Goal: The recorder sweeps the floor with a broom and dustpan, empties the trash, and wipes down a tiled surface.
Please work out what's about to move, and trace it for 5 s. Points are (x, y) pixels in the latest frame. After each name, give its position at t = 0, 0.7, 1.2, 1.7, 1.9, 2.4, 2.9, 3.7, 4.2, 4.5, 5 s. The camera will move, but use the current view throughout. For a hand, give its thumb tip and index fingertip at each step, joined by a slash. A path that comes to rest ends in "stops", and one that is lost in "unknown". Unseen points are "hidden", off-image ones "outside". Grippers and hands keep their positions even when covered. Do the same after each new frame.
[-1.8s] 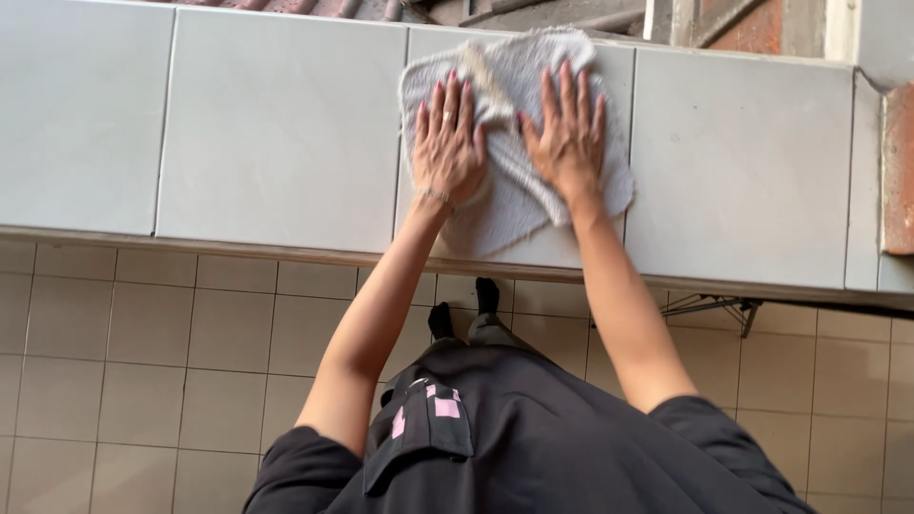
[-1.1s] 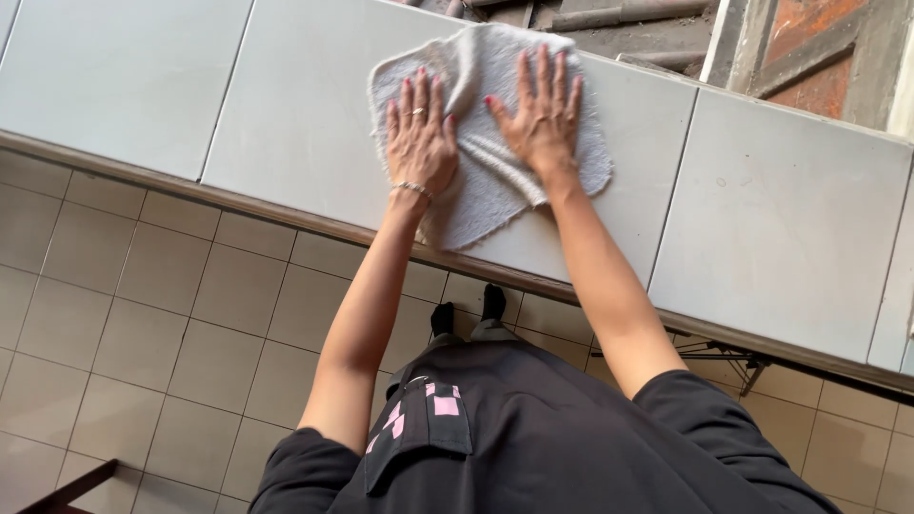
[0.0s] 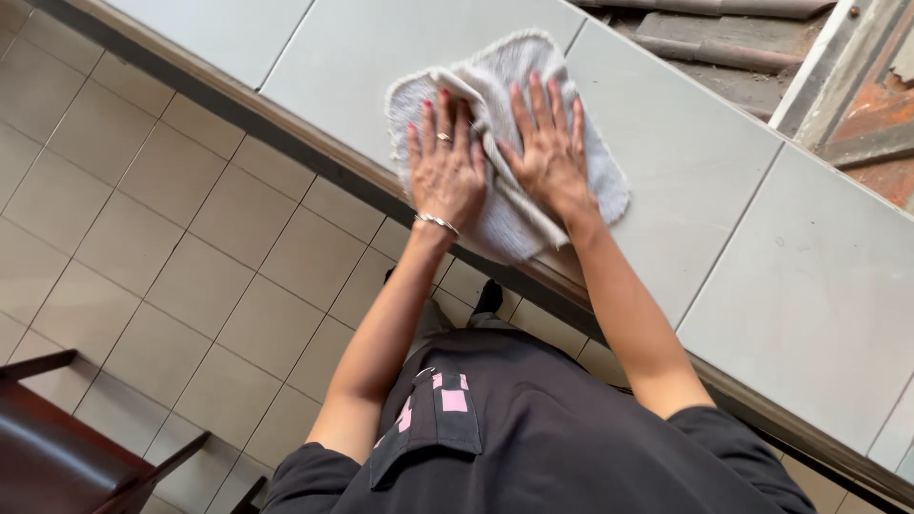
white cleaning cloth: (503, 146) (435, 108) (422, 137) (394, 132) (420, 151) (389, 127) (358, 117) (319, 87) (341, 100) (325, 97) (457, 129)
left hand: (479, 142)/(460, 97) (399, 109)/(380, 62) (388, 134)/(375, 80) (367, 131)/(351, 77) (404, 151)/(378, 93) (361, 114)/(359, 73) (328, 109)/(333, 72) (291, 72)/(305, 39) (305, 89)/(327, 62) (297, 94)/(310, 50) (434, 104)/(451, 53)
right hand: (501, 138)/(523, 83) (446, 88)/(489, 42) (443, 140)/(494, 106) (400, 150)/(452, 112) (432, 168)/(490, 137) (390, 133)/(448, 99) (358, 120)/(420, 99) (321, 91)/(385, 81) (356, 102)/(416, 99) (333, 117)/(391, 103) (491, 102)/(556, 116)

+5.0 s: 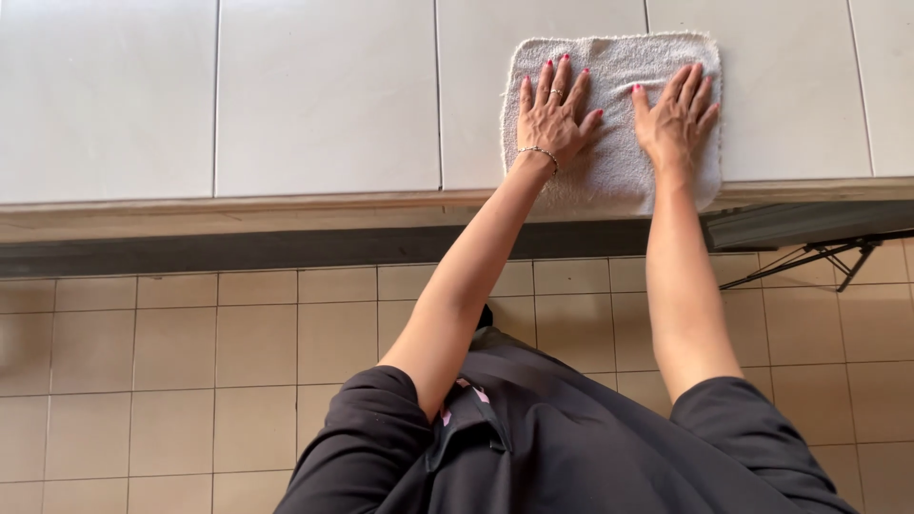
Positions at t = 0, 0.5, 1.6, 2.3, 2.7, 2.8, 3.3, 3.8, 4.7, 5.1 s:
white cleaning cloth: (614, 123) (503, 108) (366, 101) (346, 123) (317, 116) (322, 122) (301, 62) (271, 127) (172, 132) (205, 91)
left hand: (598, 111)/(585, 67) (476, 97)/(465, 62) (324, 101)/(315, 67) (304, 100)/(301, 65) (281, 113)/(273, 75) (290, 114)/(276, 74) (260, 41)/(240, 3) (242, 125)/(217, 80) (142, 128)/(111, 83) (166, 65)/(151, 24)
right hand: (637, 84)/(690, 63) (499, 75)/(529, 30) (350, 61)/(374, 14) (347, 88)/(386, 52) (319, 92)/(339, 48) (325, 101)/(348, 58) (291, 12)/outside (268, 115)/(287, 68) (175, 125)/(194, 79) (206, 59)/(251, 24)

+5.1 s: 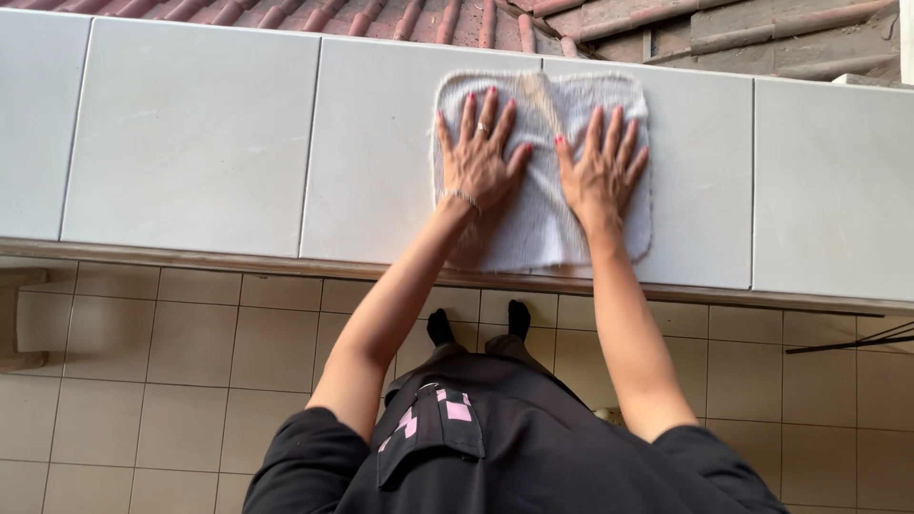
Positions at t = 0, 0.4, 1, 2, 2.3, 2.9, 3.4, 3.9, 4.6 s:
white cleaning cloth: (543, 168) (475, 128) (477, 220) (420, 146) (464, 226) (401, 121) (467, 198) (362, 145) (352, 121)
left hand: (531, 146)/(511, 99) (452, 97)/(430, 56) (443, 218)/(428, 172) (384, 120)/(372, 82) (435, 229)/(426, 183) (371, 92)/(351, 55) (436, 173)/(424, 127) (322, 124)/(308, 82) (308, 87)/(302, 45)
right hand: (557, 140)/(601, 107) (487, 94)/(524, 54) (486, 220)/(522, 179) (423, 130)/(448, 89) (457, 232)/(478, 183) (402, 100)/(418, 55) (460, 181)/(479, 134) (365, 124)/(387, 84) (350, 96)/(385, 59)

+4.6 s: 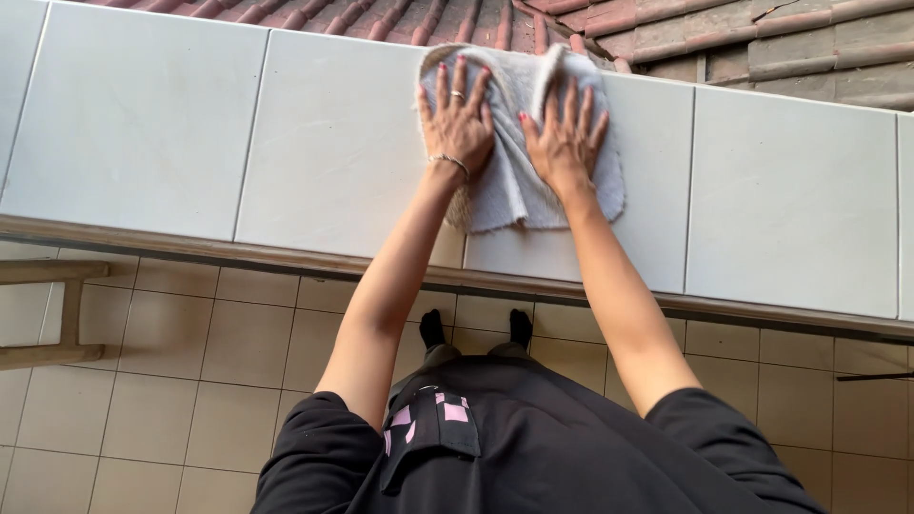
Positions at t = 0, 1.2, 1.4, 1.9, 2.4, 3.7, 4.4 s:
white cleaning cloth: (517, 140) (492, 129) (454, 127) (475, 222) (417, 136) (364, 105) (352, 197)
left hand: (485, 107)/(482, 67) (468, 89)/(468, 52) (422, 94)/(415, 56) (449, 218)/(443, 172) (382, 112)/(368, 72) (320, 70)/(309, 29) (322, 184)/(310, 135)
right hand: (524, 116)/(556, 82) (498, 102)/(534, 77) (462, 96)/(498, 62) (468, 218)/(496, 179) (411, 102)/(440, 66) (364, 72)/(392, 31) (346, 188)/(378, 158)

